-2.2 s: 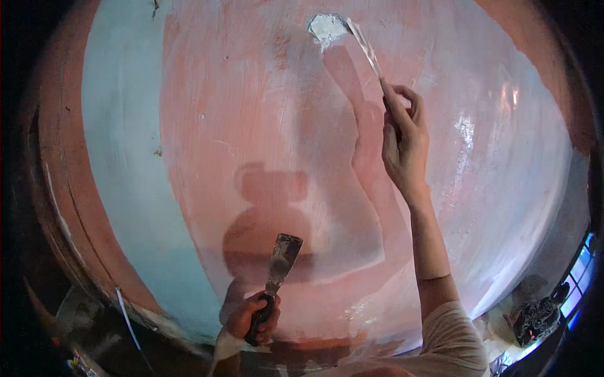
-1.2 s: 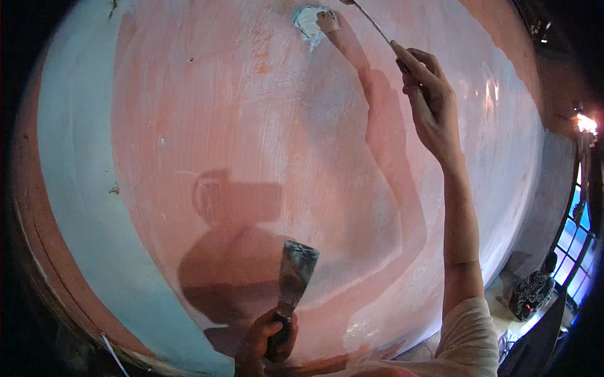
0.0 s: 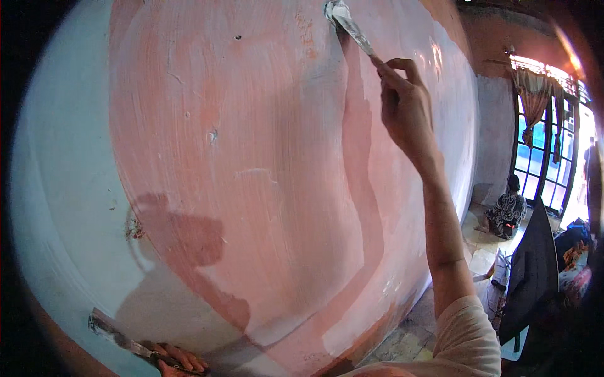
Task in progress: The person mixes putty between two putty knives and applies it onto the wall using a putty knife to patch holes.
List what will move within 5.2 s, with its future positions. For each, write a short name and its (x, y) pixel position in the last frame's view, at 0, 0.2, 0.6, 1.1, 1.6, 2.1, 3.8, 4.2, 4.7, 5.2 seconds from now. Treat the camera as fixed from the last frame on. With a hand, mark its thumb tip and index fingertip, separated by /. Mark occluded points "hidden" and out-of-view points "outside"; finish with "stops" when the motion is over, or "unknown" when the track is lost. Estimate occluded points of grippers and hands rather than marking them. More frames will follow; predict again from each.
putty knife with black handle: (143, 351) (147, 350) (148, 351) (149, 348) (149, 348) (146, 348) (148, 348) (148, 346) (150, 346) (318, 280)
putty knife with dark handle and putty-smeared blade: (368, 52) (386, 38) (362, 43) (371, 27) (380, 26) (372, 30) (382, 43) (373, 18) (417, 58) (372, 247)
left hand: (158, 364)/(160, 350) (158, 360)/(161, 344) (158, 361)/(164, 343) (156, 354)/(163, 342) (161, 365)/(161, 346) (157, 355)/(168, 350) (158, 353)/(181, 354) (157, 353)/(173, 349) (159, 350)/(171, 345) (311, 293)/(327, 298)
right hand: (391, 83)/(375, 54) (408, 70)/(394, 43) (380, 63)/(363, 40) (393, 52)/(378, 30) (399, 47)/(385, 29) (396, 49)/(380, 32) (415, 60)/(394, 42) (402, 34)/(383, 18) (440, 86)/(421, 62) (385, 261)/(376, 246)

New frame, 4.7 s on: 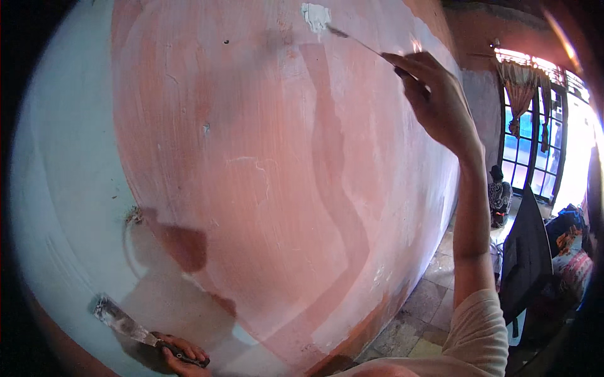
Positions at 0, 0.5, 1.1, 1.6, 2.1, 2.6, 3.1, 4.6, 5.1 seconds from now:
putty knife with black handle: (149, 337) (302, 260) (315, 257) (339, 259) (338, 261) (340, 264) (338, 263) (173, 291) (175, 292)
putty knife with dark handle and putty-smeared blade: (380, 55) (351, 229) (406, 232) (409, 219) (407, 222) (399, 233) (394, 280) (333, 48) (324, 48)
left hand: (158, 341)/(169, 335) (296, 272)/(311, 277) (307, 268)/(323, 276) (332, 266)/(341, 275) (332, 268)/(339, 278) (337, 268)/(342, 280) (336, 268)/(341, 278) (183, 311)/(187, 294) (185, 311)/(192, 297)
right hand: (403, 77)/(384, 58) (365, 242)/(353, 226) (418, 242)/(409, 229) (424, 224)/(413, 208) (422, 228)/(412, 211) (413, 243)/(404, 225) (412, 270)/(395, 261) (339, 75)/(335, 46) (325, 73)/(325, 43)

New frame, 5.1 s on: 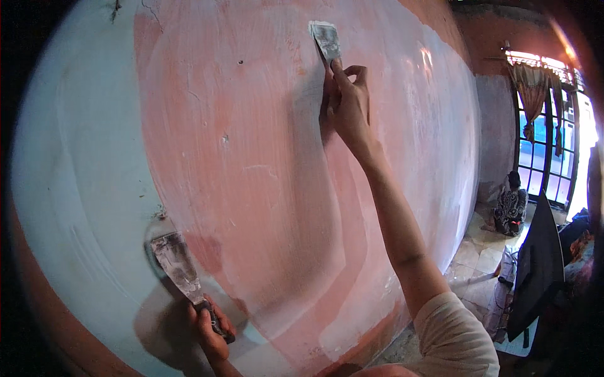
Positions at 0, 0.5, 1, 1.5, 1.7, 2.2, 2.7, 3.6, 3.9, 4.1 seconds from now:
putty knife with black handle: (192, 289) (190, 289) (190, 296) (200, 303) (206, 305) (176, 322) (185, 329) (172, 322) stops
putty knife with dark handle and putty-smeared blade: (335, 63) (357, 50) (370, 49) (377, 62) (392, 57) (372, 56) (362, 56) (351, 66) (362, 50) (346, 48)
left hand: (200, 307)/(207, 295) (198, 308)/(204, 295) (205, 310)/(212, 301) (213, 316)/(224, 311) (230, 326)/(230, 320) (225, 345)/(207, 343) (226, 347)/(209, 341) (224, 347)/(204, 342) (226, 349)/(208, 352) (222, 347)/(209, 354)
right hand: (337, 87)/(336, 58) (364, 75)/(360, 52) (371, 44)/(366, 36) (371, 57)/(367, 48) (386, 56)/(381, 45) (365, 47)/(362, 45) (362, 47)/(360, 52) (364, 60)/(352, 54) (365, 48)/(358, 40) (347, 51)/(342, 39)

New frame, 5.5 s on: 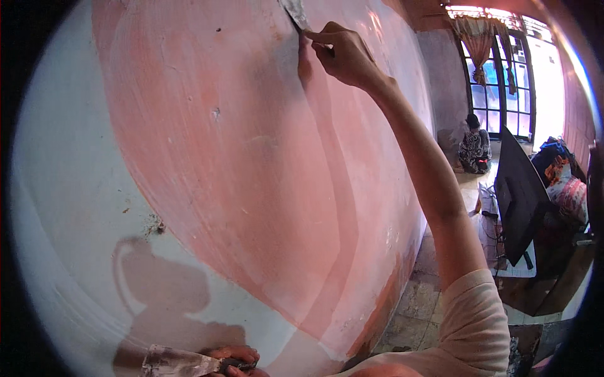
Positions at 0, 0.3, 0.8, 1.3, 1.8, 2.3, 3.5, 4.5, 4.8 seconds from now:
putty knife with black handle: (200, 364) (196, 362) (211, 364) (220, 369) (212, 363) (221, 369) (255, 313) (371, 266) (384, 263)
putty knife with dark handle and putty-smeared blade: (307, 32) (315, 32) (349, 26) (314, 9) (310, 33) (326, 3) (402, 139) (440, 230) (419, 230)
left hand: (276, 360)/(279, 373) (278, 362)/(279, 375) (274, 362)/(273, 375) (269, 361)/(266, 374) (272, 361)/(269, 373) (268, 361)/(264, 374) (271, 345)/(274, 332) (364, 271)/(377, 279) (371, 263)/(386, 273)
right hand: (320, 42)/(305, 30) (331, 43)/(316, 33) (357, 36)/(345, 17) (324, 18)/(315, 4) (323, 51)/(309, 34) (341, 11)/(328, 1) (423, 154)/(405, 129) (442, 242)/(439, 230) (422, 240)/(418, 230)

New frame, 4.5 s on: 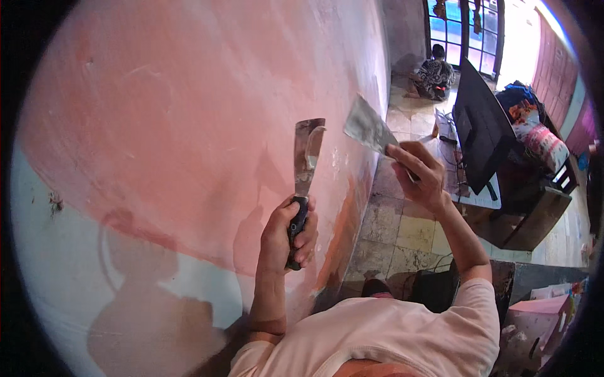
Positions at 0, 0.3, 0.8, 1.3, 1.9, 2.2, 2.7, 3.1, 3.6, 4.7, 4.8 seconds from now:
putty knife with black handle: (301, 192) (315, 187) (251, 198) (183, 263) (175, 266) (189, 262) (188, 264) (186, 274) (176, 289) (168, 303) (169, 304)
putty knife with dark handle and putty-smeared blade: (387, 146) (360, 146) (387, 78) hidden outside outside outside hidden outside outside outside
left hand: (293, 199)/(312, 207) (299, 188)/(318, 199) (241, 221)/(271, 224) (178, 285)/(197, 277) (187, 290)/(209, 297) (189, 280)/(192, 278) (187, 289)/(198, 275) (178, 297)/(190, 291) (164, 314)/(178, 321) (173, 328)/(189, 339) (172, 327)/(189, 336)
right hand: (392, 161)/(384, 145) (365, 158)/(357, 145) (399, 92)/(393, 73) unknown

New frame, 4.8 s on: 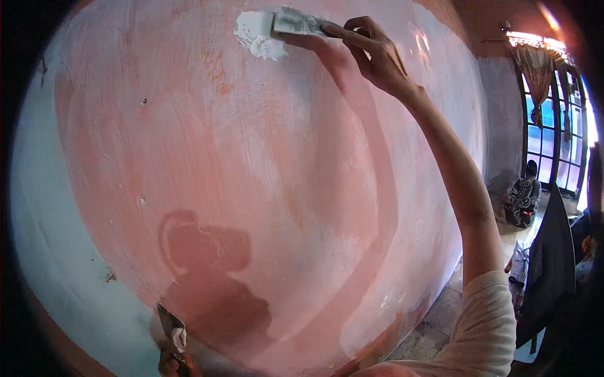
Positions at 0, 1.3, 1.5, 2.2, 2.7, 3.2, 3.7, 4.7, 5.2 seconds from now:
putty knife with black handle: (177, 345) (181, 344) (188, 343) (203, 344) (216, 349) (222, 354) (241, 351) (239, 353) (244, 353)
putty knife with dark handle and putty-smeared blade: (324, 28) (338, 27) (330, 21) (309, 18) (296, 53) (323, 52) (342, 34) (327, 30) (355, 25)
left hand: (170, 358)/(177, 370) (167, 348)/(179, 349) (170, 346)/(176, 344) (198, 355)/(210, 356) (210, 366)/(221, 363) (209, 364)/(227, 366) (230, 368)/(237, 354) (231, 367)/(226, 362) (234, 366)/(232, 361)
right hand: (342, 44)/(326, 28) (360, 49)/(341, 27) (356, 33)/(336, 19) (330, 24)/(312, 15) (310, 65)/(300, 53) (335, 47)/(320, 32) (348, 31)/(348, 30) (318, 27)/(335, 12) (346, 22)/(356, 15)

